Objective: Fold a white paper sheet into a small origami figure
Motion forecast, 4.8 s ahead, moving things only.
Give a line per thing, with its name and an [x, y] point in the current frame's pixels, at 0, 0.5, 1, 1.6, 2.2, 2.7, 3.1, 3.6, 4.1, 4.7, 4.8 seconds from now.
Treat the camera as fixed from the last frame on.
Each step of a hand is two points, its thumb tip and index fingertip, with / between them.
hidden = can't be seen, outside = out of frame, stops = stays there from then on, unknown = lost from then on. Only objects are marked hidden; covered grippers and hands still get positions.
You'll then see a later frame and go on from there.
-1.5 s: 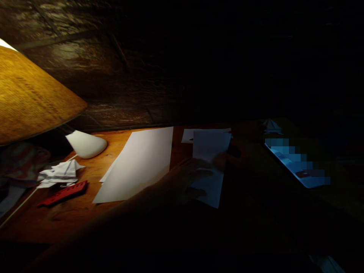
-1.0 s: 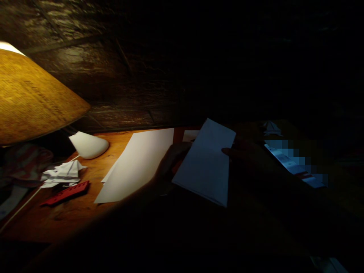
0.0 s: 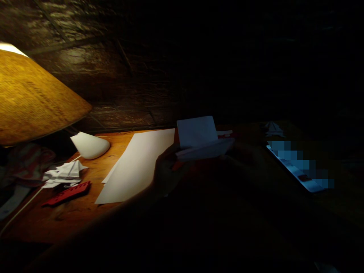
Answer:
folded white paper sheet: [201, 143] [202, 162] [204, 172] [207, 178] [209, 177] [209, 175] [207, 175] [206, 176] [205, 180] [204, 182] [204, 185]
left hand: [193, 162]/[192, 156] [174, 147]/[184, 150] [196, 168]/[193, 167] [196, 165]/[194, 166] [196, 165]/[195, 166] [194, 166]/[186, 176] [193, 165]/[182, 179] [191, 165]/[193, 173] [194, 171]/[194, 177] [193, 172]/[193, 179] [193, 171]/[192, 180]
right hand: [221, 156]/[221, 157] [223, 160]/[223, 163] [219, 161]/[217, 164] [213, 166]/[215, 153] [211, 167]/[210, 163] [210, 170]/[210, 166] [210, 173]/[212, 170] [209, 175]/[215, 179] [210, 178]/[213, 180] stops

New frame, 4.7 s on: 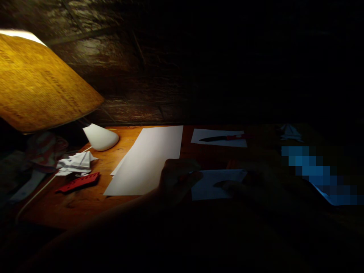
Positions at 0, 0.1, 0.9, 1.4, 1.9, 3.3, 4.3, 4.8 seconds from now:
folded white paper sheet: [215, 184] [215, 187] [215, 191] [214, 189] [215, 190] [218, 194] [238, 190] [235, 192]
left hand: [205, 172]/[204, 180] [205, 172]/[202, 181] [208, 178]/[197, 185] [206, 171]/[194, 185] [205, 172]/[192, 186] [206, 171]/[192, 186] [204, 167]/[209, 173] [214, 189]/[220, 186]
right hand: [220, 184]/[222, 184] [221, 183]/[223, 184] [226, 171]/[230, 184] [225, 173]/[228, 184] [228, 171]/[234, 180] [229, 168]/[235, 176] [231, 165]/[232, 169] [225, 167]/[224, 161]

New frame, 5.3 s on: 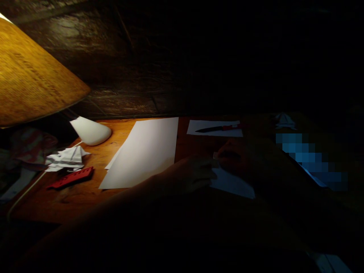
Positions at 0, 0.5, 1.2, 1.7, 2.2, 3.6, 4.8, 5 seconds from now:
left hand: [210, 182]/[216, 181] [210, 182]/[216, 179] [213, 184]/[212, 184] [210, 185]/[213, 175] [210, 185]/[214, 167] [203, 200]/[206, 193] [214, 186]/[214, 175] [213, 187]/[215, 175]
right hand: [220, 159]/[218, 158] [219, 168]/[218, 158] [219, 164]/[220, 156] [218, 167]/[221, 157] [220, 170]/[215, 156] [220, 169]/[214, 156] [218, 168]/[214, 156] [219, 165]/[214, 157]

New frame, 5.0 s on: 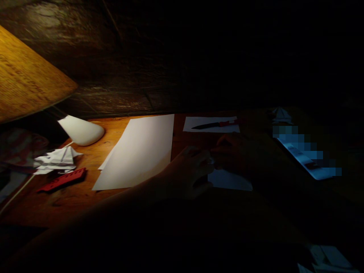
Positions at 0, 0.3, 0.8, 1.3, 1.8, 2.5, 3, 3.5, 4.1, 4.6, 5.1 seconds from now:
folded white paper sheet: [229, 175] [229, 174] [228, 170] [228, 170] [226, 173] [229, 173] [223, 168] [226, 149] [222, 176] [227, 188] [225, 162]
left hand: [211, 184]/[212, 172] [210, 184]/[210, 174] [210, 184]/[209, 173] [210, 184]/[209, 173] [208, 181]/[208, 173] [208, 184]/[211, 169] [199, 161]/[202, 146] [192, 150]/[194, 141] [197, 161]/[208, 148] [201, 173]/[211, 166] [197, 152]/[198, 155]
right hand: [216, 162]/[211, 153] [223, 159]/[221, 155] [245, 156]/[243, 155] [243, 158]/[245, 156] [231, 172]/[223, 149] [229, 173]/[221, 147] [226, 154]/[227, 156] [232, 138]/[233, 138] [222, 147]/[221, 156] [220, 158]/[218, 161] [224, 142]/[224, 154]

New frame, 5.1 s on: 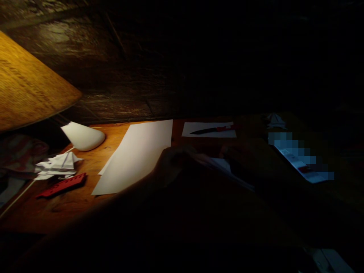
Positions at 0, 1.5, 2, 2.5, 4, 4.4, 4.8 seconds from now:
folded white paper sheet: [222, 167] [201, 157] [209, 159] [214, 166] [219, 172] [226, 176] [228, 178]
left hand: [194, 157]/[195, 159] [190, 151]/[187, 146] [197, 157]/[195, 150] [202, 164]/[200, 152] [193, 162]/[198, 150] [196, 166]/[203, 153] [204, 188]/[216, 179]
right hand: [220, 147]/[221, 158] [225, 161]/[220, 151] [219, 150]/[214, 152] [219, 146]/[220, 153] [223, 150]/[222, 147] [223, 147]/[226, 148] [222, 151]/[221, 146]

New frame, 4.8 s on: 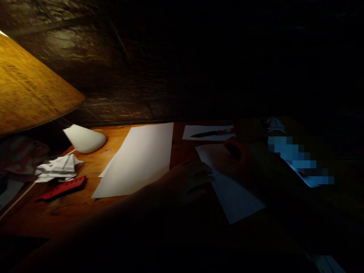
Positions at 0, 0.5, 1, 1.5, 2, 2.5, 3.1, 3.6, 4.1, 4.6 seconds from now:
folded white paper sheet: [229, 182] [229, 186] [229, 189] [234, 192] [236, 195] [234, 198] [234, 198] [236, 191] stops

